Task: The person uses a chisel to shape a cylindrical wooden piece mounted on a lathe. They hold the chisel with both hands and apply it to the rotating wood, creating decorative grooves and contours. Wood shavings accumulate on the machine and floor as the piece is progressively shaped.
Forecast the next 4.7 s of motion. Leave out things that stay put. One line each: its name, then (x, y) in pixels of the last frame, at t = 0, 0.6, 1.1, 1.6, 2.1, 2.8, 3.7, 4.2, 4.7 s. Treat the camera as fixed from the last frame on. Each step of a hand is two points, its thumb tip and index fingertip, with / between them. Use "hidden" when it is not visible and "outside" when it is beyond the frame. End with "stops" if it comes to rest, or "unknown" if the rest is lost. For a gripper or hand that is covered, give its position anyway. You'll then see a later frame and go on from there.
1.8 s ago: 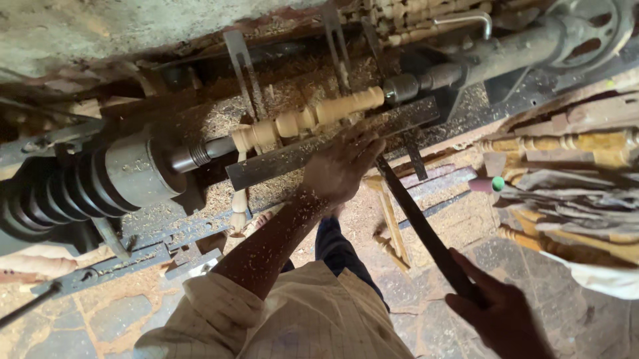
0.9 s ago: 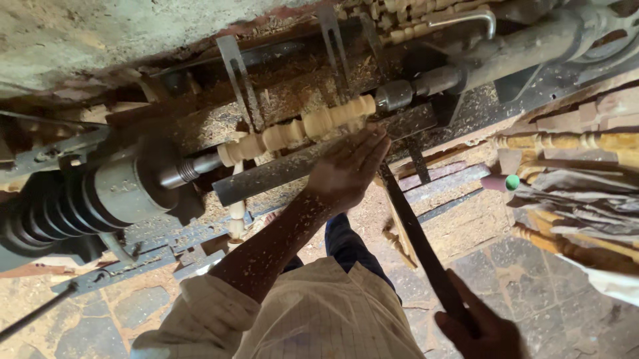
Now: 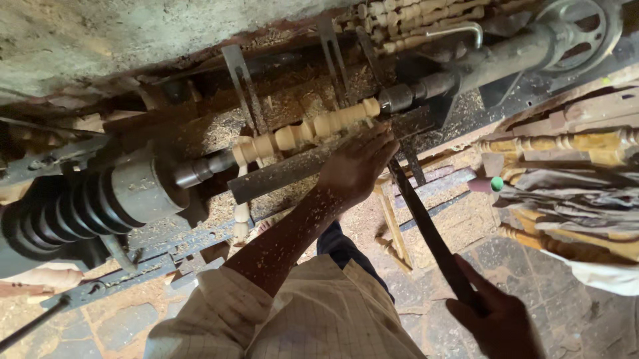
long dark metal chisel: (424, 221) (460, 167) (435, 197) (386, 232) (408, 221) (451, 179) (386, 226) (394, 224) (447, 186)
left hand: (387, 157)/(395, 143) (396, 139)/(396, 128) (379, 150)/(382, 138) (375, 157)/(382, 142) (370, 158)/(376, 147) (389, 157)/(385, 131) (381, 154)/(388, 139) (379, 162)/(386, 147) (390, 150)/(387, 136)
right hand: (446, 301)/(461, 259) (522, 217)/(504, 179) (486, 256)/(480, 220) (383, 314)/(410, 277) (443, 307)/(455, 265) (507, 229)/(495, 192) (382, 314)/(410, 279) (406, 317)/(427, 272) (511, 252)/(502, 211)

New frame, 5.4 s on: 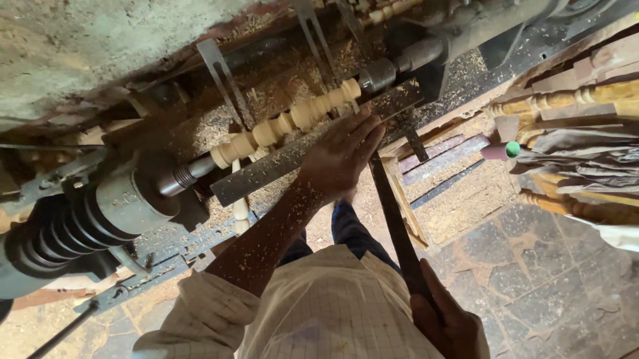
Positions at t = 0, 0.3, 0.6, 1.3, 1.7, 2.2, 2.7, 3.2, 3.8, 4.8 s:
long dark metal chisel: (391, 209) (383, 214) (385, 212) (396, 206) (404, 199) (439, 181) (452, 146) (413, 189) (394, 206) (436, 141)
left hand: (365, 152)/(382, 129) (365, 151)/(379, 129) (362, 148)/(380, 128) (359, 145)/(381, 127) (365, 136)/(382, 120) (377, 132)/(381, 113) (377, 134)/(367, 112) (359, 148)/(366, 123) (348, 160)/(353, 140) (353, 144)/(354, 118)
right hand: (418, 302)/(429, 268) (400, 301)/(415, 269) (402, 299)/(419, 265) (420, 293)/(435, 258) (439, 284)/(448, 248) (504, 248)/(499, 214) (528, 177)/(505, 151) (475, 257)/(474, 227) (436, 293)/(447, 247) (511, 168)/(491, 137)

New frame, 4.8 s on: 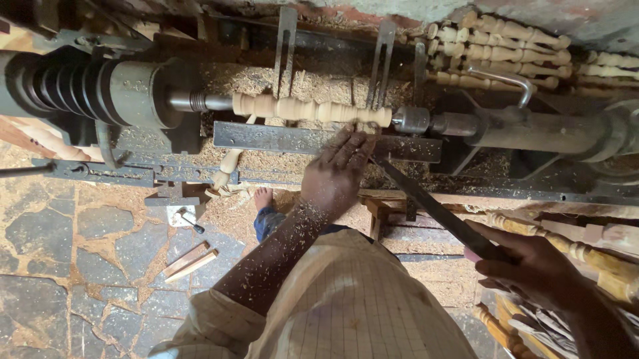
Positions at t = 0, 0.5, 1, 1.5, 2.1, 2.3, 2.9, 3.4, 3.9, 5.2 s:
long dark metal chisel: (426, 202) (407, 207) (383, 233) (326, 233) (367, 241) (397, 245) (359, 237) (410, 228) stops
left hand: (355, 161)/(369, 138) (364, 177)/(362, 141) (352, 179)/(363, 149) (338, 165)/(354, 152) (344, 159)/(357, 155) (365, 162)/(375, 152) (364, 167)/(374, 155) (372, 155)/(377, 144) (379, 153)/(388, 144) (370, 155)/(377, 142)
right hand: (476, 265)/(475, 230) (453, 281)/(458, 245) (399, 324)/(417, 286) (295, 316)/(334, 296) (371, 326)/(398, 297) (405, 320)/(426, 286) (332, 327)/(367, 301) (435, 314)/(449, 276) (426, 323)/(445, 286) (436, 322)/(450, 279)

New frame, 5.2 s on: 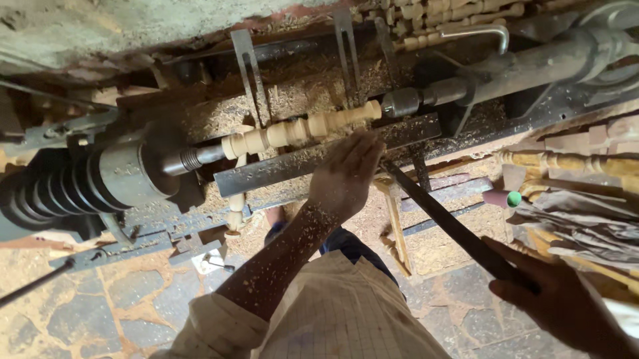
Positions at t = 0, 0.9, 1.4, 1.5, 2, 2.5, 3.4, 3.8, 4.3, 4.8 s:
long dark metal chisel: (436, 211) (375, 232) (434, 198) (438, 194) (427, 221) (370, 241) (390, 233) (383, 235) (434, 213) (398, 235)
left hand: (377, 157)/(379, 143) (340, 170)/(347, 157) (360, 161)/(360, 142) (366, 158)/(365, 139) (383, 152)/(386, 140) (362, 167)/(363, 153) (364, 158)/(378, 145) (357, 166)/(364, 155) (371, 159)/(376, 147) (373, 161)/(389, 148)
right hand: (492, 290)/(490, 243) (402, 336)/(423, 287) (498, 262)/(492, 220) (502, 257)/(494, 215) (467, 316)/(482, 274) (372, 334)/(404, 289) (398, 325)/(423, 285) (402, 332)/(423, 289) (481, 287)/(482, 243) (406, 321)/(433, 286)

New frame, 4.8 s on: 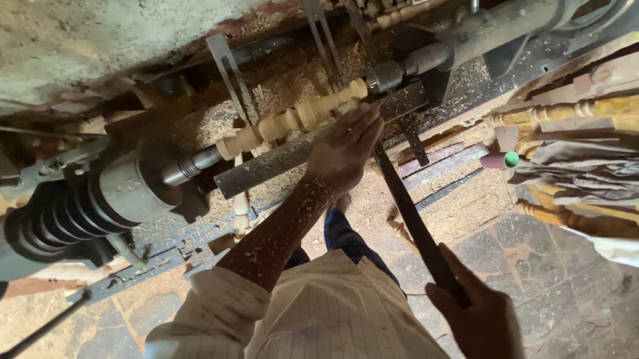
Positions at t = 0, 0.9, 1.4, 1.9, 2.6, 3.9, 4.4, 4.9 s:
long dark metal chisel: (404, 203) (373, 217) (381, 210) (403, 204) (444, 168) (444, 142) (398, 206) (339, 244)
left hand: (367, 137)/(381, 120) (369, 147)/(376, 126) (370, 149)/(376, 126) (373, 144)/(385, 123) (388, 132)/(388, 109) (371, 135)/(359, 115) (350, 161)/(352, 139) (312, 178)/(323, 159)
right hand: (426, 286)/(446, 248) (361, 298)/(394, 262) (382, 298)/(410, 261) (420, 287)/(439, 246) (505, 230)/(497, 190) (513, 170)/(487, 135) (456, 279)/(451, 236) (359, 337)/(372, 293)

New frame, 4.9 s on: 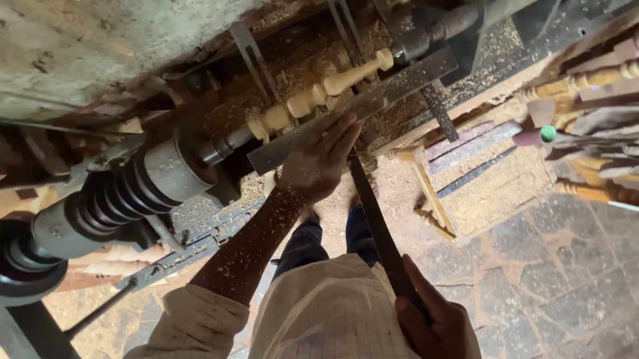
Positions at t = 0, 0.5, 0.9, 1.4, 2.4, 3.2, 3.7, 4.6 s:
long dark metal chisel: (373, 213) (361, 212) (367, 208) (409, 220) (365, 102) (364, 120) stops
wide flat chisel with blue band: hidden hidden hidden hidden (359, 136) (359, 139) (364, 199) (332, 213)
left hand: (344, 147)/(355, 125) (339, 147)/(346, 125) (338, 148)/(345, 126) (347, 184)/(353, 152) (340, 306)/(334, 306) (285, 291)/(276, 286) (263, 290)/(255, 283) (306, 216)/(304, 191)
right hand: (400, 303)/(410, 261) (374, 305)/(388, 262) (384, 306)/(401, 264) (445, 324)/(452, 276) (349, 170)/(359, 136) (364, 165)/(379, 122) (367, 223)/(374, 208) (344, 249)/(339, 219)

